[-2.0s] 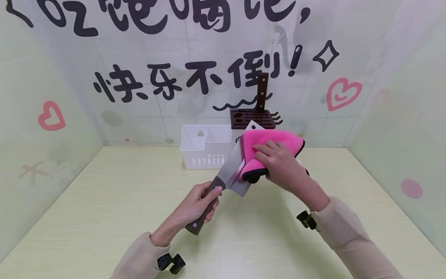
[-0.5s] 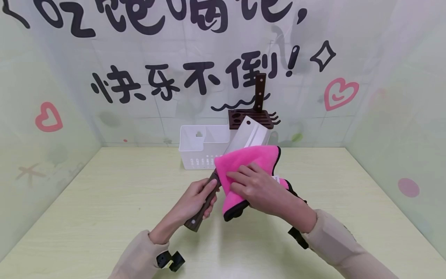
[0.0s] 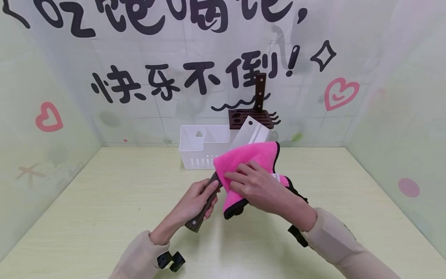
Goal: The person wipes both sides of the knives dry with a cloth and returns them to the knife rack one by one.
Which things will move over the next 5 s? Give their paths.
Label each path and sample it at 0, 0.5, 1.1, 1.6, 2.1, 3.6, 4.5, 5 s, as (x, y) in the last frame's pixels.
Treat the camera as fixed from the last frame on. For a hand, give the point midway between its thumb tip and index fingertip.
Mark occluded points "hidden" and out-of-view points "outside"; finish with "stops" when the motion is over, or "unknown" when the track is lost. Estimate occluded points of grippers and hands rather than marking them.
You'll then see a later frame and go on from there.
pink cloth with black trim: (248, 174) (255, 166) (264, 154) (270, 150) (274, 144) (275, 145) (258, 165) (250, 175)
right hand: (226, 184) (232, 175) (244, 165) (251, 158) (255, 153) (255, 157) (236, 178) (230, 184)

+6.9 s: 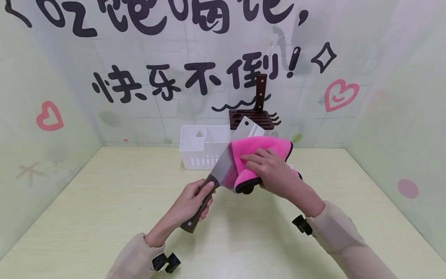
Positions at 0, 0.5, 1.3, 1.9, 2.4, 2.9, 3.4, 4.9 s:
pink cloth with black trim: (261, 160) (268, 151) (277, 143) (275, 147) (267, 156) (255, 169) (249, 178) (264, 158)
right hand: (242, 173) (251, 163) (258, 152) (255, 155) (246, 165) (233, 182) (229, 189) (248, 171)

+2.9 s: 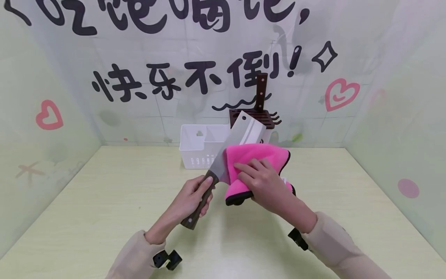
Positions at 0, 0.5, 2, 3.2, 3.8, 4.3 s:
steel cleaver with dark wooden handle: (222, 164) (222, 163) (222, 164) (225, 169) (227, 171) (228, 174)
pink cloth with black trim: (255, 169) (250, 178) (265, 158) (285, 143) (286, 142) (287, 134)
left hand: (208, 184) (208, 183) (207, 185) (209, 193) stops
right hand: (233, 181) (230, 189) (248, 171) (266, 153) (269, 150) (280, 141)

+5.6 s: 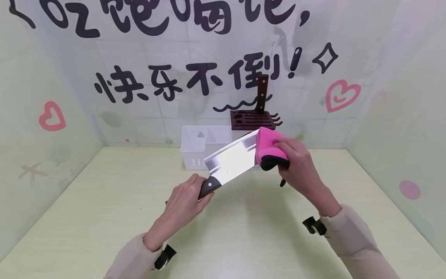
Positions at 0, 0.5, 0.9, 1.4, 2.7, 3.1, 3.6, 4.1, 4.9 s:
pink cloth with black trim: (275, 148) (278, 151) (272, 153) (263, 160) (252, 175) (258, 168) (269, 159) (277, 150) (284, 145)
right hand: (270, 153) (264, 160) (253, 162) (245, 169) (230, 188) (237, 181) (250, 170) (259, 159) (265, 152)

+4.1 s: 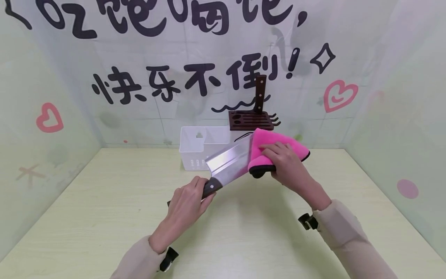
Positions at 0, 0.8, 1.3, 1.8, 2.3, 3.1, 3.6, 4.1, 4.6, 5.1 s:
pink cloth with black trim: (275, 150) (282, 145) (276, 148) (267, 152) (261, 159) (251, 171) (249, 168) (251, 163) (261, 155) (269, 149)
right hand: (257, 159) (264, 153) (257, 155) (246, 161) (238, 169) (229, 180) (226, 177) (229, 174) (239, 166) (250, 158)

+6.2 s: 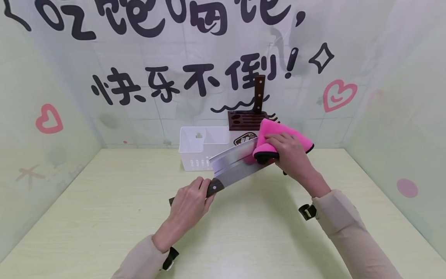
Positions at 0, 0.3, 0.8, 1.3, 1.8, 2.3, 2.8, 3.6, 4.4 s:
pink cloth with black trim: (281, 140) (279, 142) (276, 143) (270, 145) (260, 153) (248, 160) (247, 160) (264, 153) (275, 144)
right hand: (259, 150) (256, 151) (253, 153) (247, 156) (236, 161) (223, 168) (225, 170) (245, 162) (257, 157)

